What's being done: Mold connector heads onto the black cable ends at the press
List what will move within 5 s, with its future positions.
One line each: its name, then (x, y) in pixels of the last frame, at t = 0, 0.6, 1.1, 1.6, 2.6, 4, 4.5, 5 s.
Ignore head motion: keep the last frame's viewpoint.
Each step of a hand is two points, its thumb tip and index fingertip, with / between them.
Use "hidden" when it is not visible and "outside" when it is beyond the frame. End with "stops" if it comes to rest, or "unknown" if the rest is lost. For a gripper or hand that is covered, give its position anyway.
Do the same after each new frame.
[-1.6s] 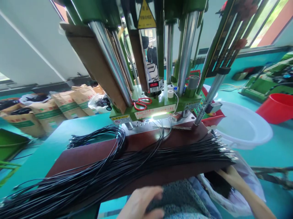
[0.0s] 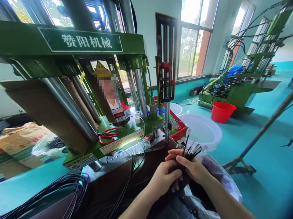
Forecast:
bunch of black cables with metal plugs: (182, 170) (185, 166) (185, 162) (187, 162) (183, 189) hidden (164, 182) (161, 181)
slotted metal jig bar: (153, 150) (153, 150) (153, 150) (153, 150) (153, 150) (162, 156) stops
left hand: (183, 172)/(181, 175) (175, 151)/(175, 157) (182, 157)/(182, 161) (184, 155)/(186, 156) (185, 174)/(190, 185) unknown
right hand: (178, 156)/(170, 153) (182, 155)/(175, 154) (186, 154)/(182, 151) (190, 151)/(186, 154) (171, 166)/(164, 174) (171, 163)/(166, 159) (170, 168)/(166, 161) (172, 166)/(168, 160)

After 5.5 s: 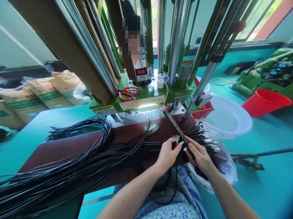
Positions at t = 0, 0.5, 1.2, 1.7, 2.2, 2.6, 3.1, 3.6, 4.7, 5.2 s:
bunch of black cables with metal plugs: (175, 151) (166, 147) (173, 151) (174, 151) (173, 152) (172, 153) (173, 151) (170, 154) (171, 155) (175, 153)
slotted metal jig bar: (178, 131) (181, 130) (177, 131) (176, 130) (176, 133) (174, 133) (175, 133) (170, 135) (170, 137) (175, 138)
left hand: (180, 144)/(179, 146) (169, 132)/(171, 137) (177, 140)/(174, 143) (176, 138)/(174, 142) (172, 134)/(170, 140) (172, 134)/(170, 141) (162, 129)/(162, 136) (167, 132)/(163, 138) (161, 133)/(156, 145) (162, 134)/(163, 142)
right hand: (189, 143)/(183, 136) (190, 142)/(185, 134) (187, 145)/(182, 135) (186, 145)/(182, 135) (188, 144)/(182, 135) (186, 145)/(180, 136) (187, 145)/(182, 137) (183, 149)/(178, 140) (186, 147)/(179, 141) (192, 148)/(187, 141)

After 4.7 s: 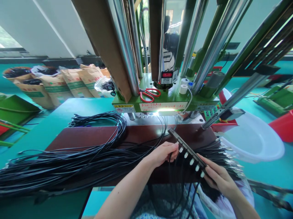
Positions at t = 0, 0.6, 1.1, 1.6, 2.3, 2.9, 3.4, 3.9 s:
bunch of black cables with metal plugs: (183, 167) (187, 168) (183, 163) (179, 155) stops
slotted metal jig bar: (187, 149) (191, 154) (180, 149) (171, 144) (175, 142) stops
bunch of black cables with molded heads: (164, 129) (164, 129) (164, 129) (164, 129) (169, 125) (167, 125) stops
left hand: (179, 143)/(172, 156) (179, 145)/(178, 153) (174, 165)/(177, 164) (154, 123)/(153, 121) (171, 115)/(175, 114) (172, 114)/(173, 113) stops
right hand: (205, 165)/(195, 155) (212, 168)/(204, 157) unknown

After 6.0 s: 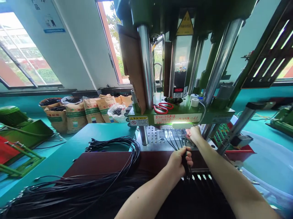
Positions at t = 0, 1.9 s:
slotted metal jig bar: (199, 171) (188, 172)
bunch of black cables with molded heads: (185, 158) (122, 145)
left hand: (185, 146)/(189, 149) (121, 134)/(118, 131)

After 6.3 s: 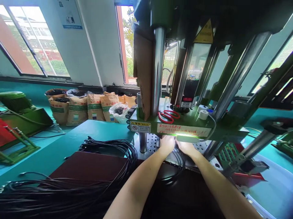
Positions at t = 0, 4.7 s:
bunch of black cables with metal plugs: (178, 163) (178, 170)
left hand: (173, 139)/(173, 139) outside
right hand: (176, 139)/(175, 141) outside

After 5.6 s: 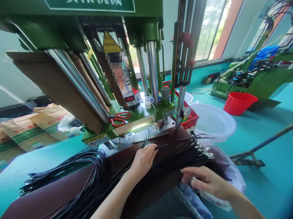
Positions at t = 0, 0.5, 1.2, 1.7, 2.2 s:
bunch of black cables with metal plugs: (158, 148) (183, 149) (197, 142) stops
left hand: (156, 150)/(157, 150) (176, 160)/(176, 162) (197, 138)/(194, 145) (198, 140)/(199, 143) (198, 141)/(198, 147)
right hand: (191, 184)/(179, 172) (189, 133)/(180, 131) (196, 136)/(188, 125) (203, 136)/(198, 130) (208, 136)/(209, 139)

